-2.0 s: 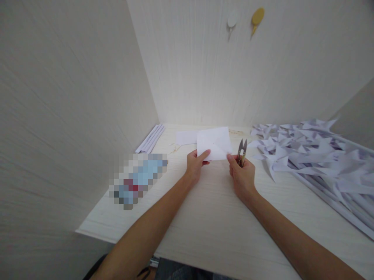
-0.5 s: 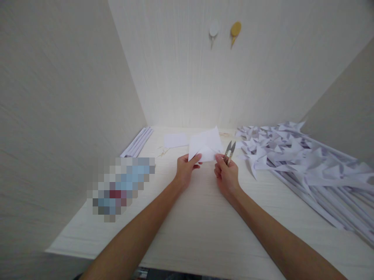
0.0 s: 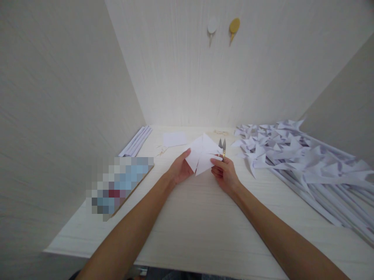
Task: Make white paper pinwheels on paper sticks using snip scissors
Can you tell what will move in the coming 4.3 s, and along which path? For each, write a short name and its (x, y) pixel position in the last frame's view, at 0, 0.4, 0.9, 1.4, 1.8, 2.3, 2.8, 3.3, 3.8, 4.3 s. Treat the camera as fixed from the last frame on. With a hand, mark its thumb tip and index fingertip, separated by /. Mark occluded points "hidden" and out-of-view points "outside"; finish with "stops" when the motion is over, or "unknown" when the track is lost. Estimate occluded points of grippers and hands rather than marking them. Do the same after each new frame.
white paper square with diagonal slits: (203, 153) (194, 144) (201, 154) (195, 147) (189, 147) (190, 147) (189, 147) (189, 148) (179, 145) (175, 144)
metal snip scissors: (222, 150) (217, 155) (219, 152) (218, 150) (214, 154) (213, 156) (213, 155) (212, 153) (200, 158) (198, 161)
left hand: (196, 152)/(203, 152) (206, 157)/(203, 153) (204, 156)/(203, 156) (207, 157)/(201, 150) (202, 154)/(196, 148) (203, 155)/(197, 148) (202, 154)/(197, 149) (202, 154)/(198, 152) (192, 148)/(189, 147) (189, 147)/(186, 147)
right hand: (210, 159)/(217, 161) (205, 159)/(208, 161) (208, 157)/(214, 164) (209, 156)/(212, 160) (202, 163)/(203, 163) (201, 162)/(204, 164) (202, 157)/(204, 164) (206, 155)/(205, 163) (202, 161)/(200, 172) (201, 162)/(200, 175)

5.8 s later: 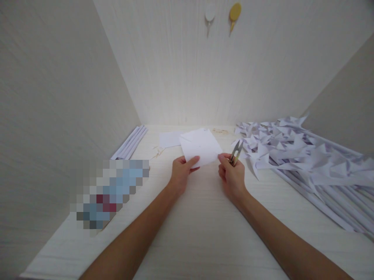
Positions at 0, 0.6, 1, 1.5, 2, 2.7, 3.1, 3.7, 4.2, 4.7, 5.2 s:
white paper square with diagonal slits: (200, 147) (188, 147) (191, 146) (192, 148) (176, 146) (177, 146) (189, 148) (204, 147) (189, 143) (189, 146) (193, 147)
metal snip scissors: (236, 153) (214, 159) (218, 158) (217, 157) (197, 162) (198, 162) (215, 160) (234, 152) (213, 159) (212, 161) (216, 160)
left hand: (200, 157)/(199, 156) (199, 155)/(195, 151) (201, 156)/(197, 151) (202, 157)/(198, 154) (189, 150)/(185, 148) (191, 151)/(186, 149) (200, 156)/(195, 151) (199, 156)/(197, 159) (196, 154)/(193, 153) (198, 156)/(193, 152) (204, 159)/(200, 154)
right hand: (219, 154)/(221, 157) (200, 167)/(202, 167) (202, 164)/(204, 167) (206, 159)/(206, 166) (201, 166)/(202, 182) (201, 165)/(204, 182) (200, 165)/(204, 170) (217, 155)/(221, 157) (215, 156)/(207, 168) (198, 168)/(199, 169) (199, 168)/(204, 170)

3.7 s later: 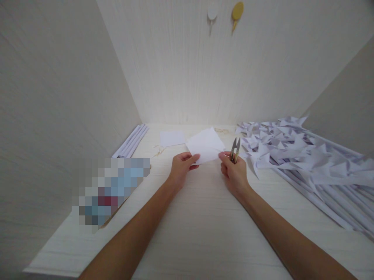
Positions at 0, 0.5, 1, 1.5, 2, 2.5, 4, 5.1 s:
white paper square with diagonal slits: (205, 145) (191, 141) (190, 145) (195, 146) stops
metal snip scissors: (235, 151) (215, 158) (213, 160) (217, 159) stops
left hand: (201, 155)/(199, 158) (198, 153)/(195, 151) (199, 155)/(195, 150) (206, 158)/(202, 153) (206, 158)/(203, 154) (205, 158)/(200, 149) stops
right hand: (218, 154)/(222, 156) (217, 155)/(209, 166) (200, 166)/(200, 168) (201, 166)/(205, 169) (202, 163)/(207, 168) (205, 161)/(207, 168) (206, 160)/(209, 168) (205, 160)/(211, 169)

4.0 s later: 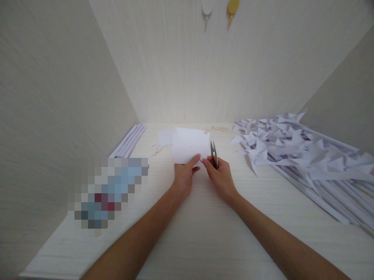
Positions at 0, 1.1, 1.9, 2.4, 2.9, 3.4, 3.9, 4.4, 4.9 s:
white paper square with diagonal slits: (191, 145) (193, 147) (177, 141) (177, 142) (178, 142) (177, 142) (171, 139) (167, 141) (180, 141)
metal snip scissors: (214, 155) (215, 155) (203, 156) (195, 161) (196, 161) (196, 161) (203, 139) (196, 137) (198, 137)
left hand: (201, 155)/(195, 149) (202, 157)/(197, 151) (188, 148)/(183, 147) (188, 148)/(184, 147) (188, 149)/(184, 147) (188, 149)/(184, 147) (178, 146)/(175, 144) (174, 146)/(172, 144) (187, 149)/(184, 147)
right hand: (203, 159)/(207, 167) (202, 159)/(209, 167) (205, 157)/(200, 168) (199, 162)/(201, 177) (200, 162)/(202, 177) (199, 162)/(202, 178) (205, 142)/(205, 144) (201, 140)/(198, 141) (200, 148)/(197, 149)

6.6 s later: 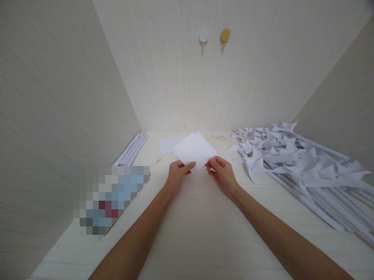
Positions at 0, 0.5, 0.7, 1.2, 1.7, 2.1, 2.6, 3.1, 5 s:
white paper square with diagonal slits: (195, 151) (194, 152) (193, 156) (198, 156) (196, 151) (195, 150) (192, 154) (195, 153) (180, 148)
left hand: (196, 162)/(195, 162) (199, 163)/(197, 163) (193, 159)/(191, 158) (193, 163)/(190, 164) (199, 166)/(198, 164) (198, 165)/(197, 164) (180, 154)/(179, 155) (198, 165)/(197, 164) (186, 161)/(188, 161)
right hand: (208, 159)/(208, 164) (196, 171)/(199, 175) (196, 173)/(199, 176) (211, 158)/(213, 161) (199, 167)/(199, 171) (196, 172)/(198, 173) (198, 170)/(201, 173) (202, 163)/(204, 168) unknown

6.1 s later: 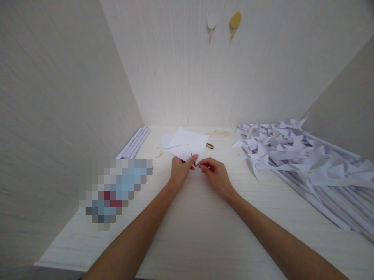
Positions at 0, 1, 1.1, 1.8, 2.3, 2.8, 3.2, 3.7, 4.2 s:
white paper square with diagonal slits: (188, 145) (186, 147) (187, 147) (191, 149) (199, 159) (203, 165) (202, 165) (204, 163) (207, 166)
left hand: (198, 155)/(196, 160) (199, 155)/(197, 160) (199, 155)/(197, 160) (200, 156)/(196, 156) (187, 167)/(186, 149) (197, 171)/(196, 172) (200, 169)/(199, 165) (202, 169)/(204, 166) (204, 171)/(200, 167)
right hand: (200, 166)/(198, 167) (200, 165)/(199, 166) (199, 165)/(200, 165) (201, 165)/(201, 163) (214, 162)/(214, 160) (214, 166)/(214, 163) (210, 168)/(210, 166) (207, 167)/(208, 168) (210, 163)/(208, 159)

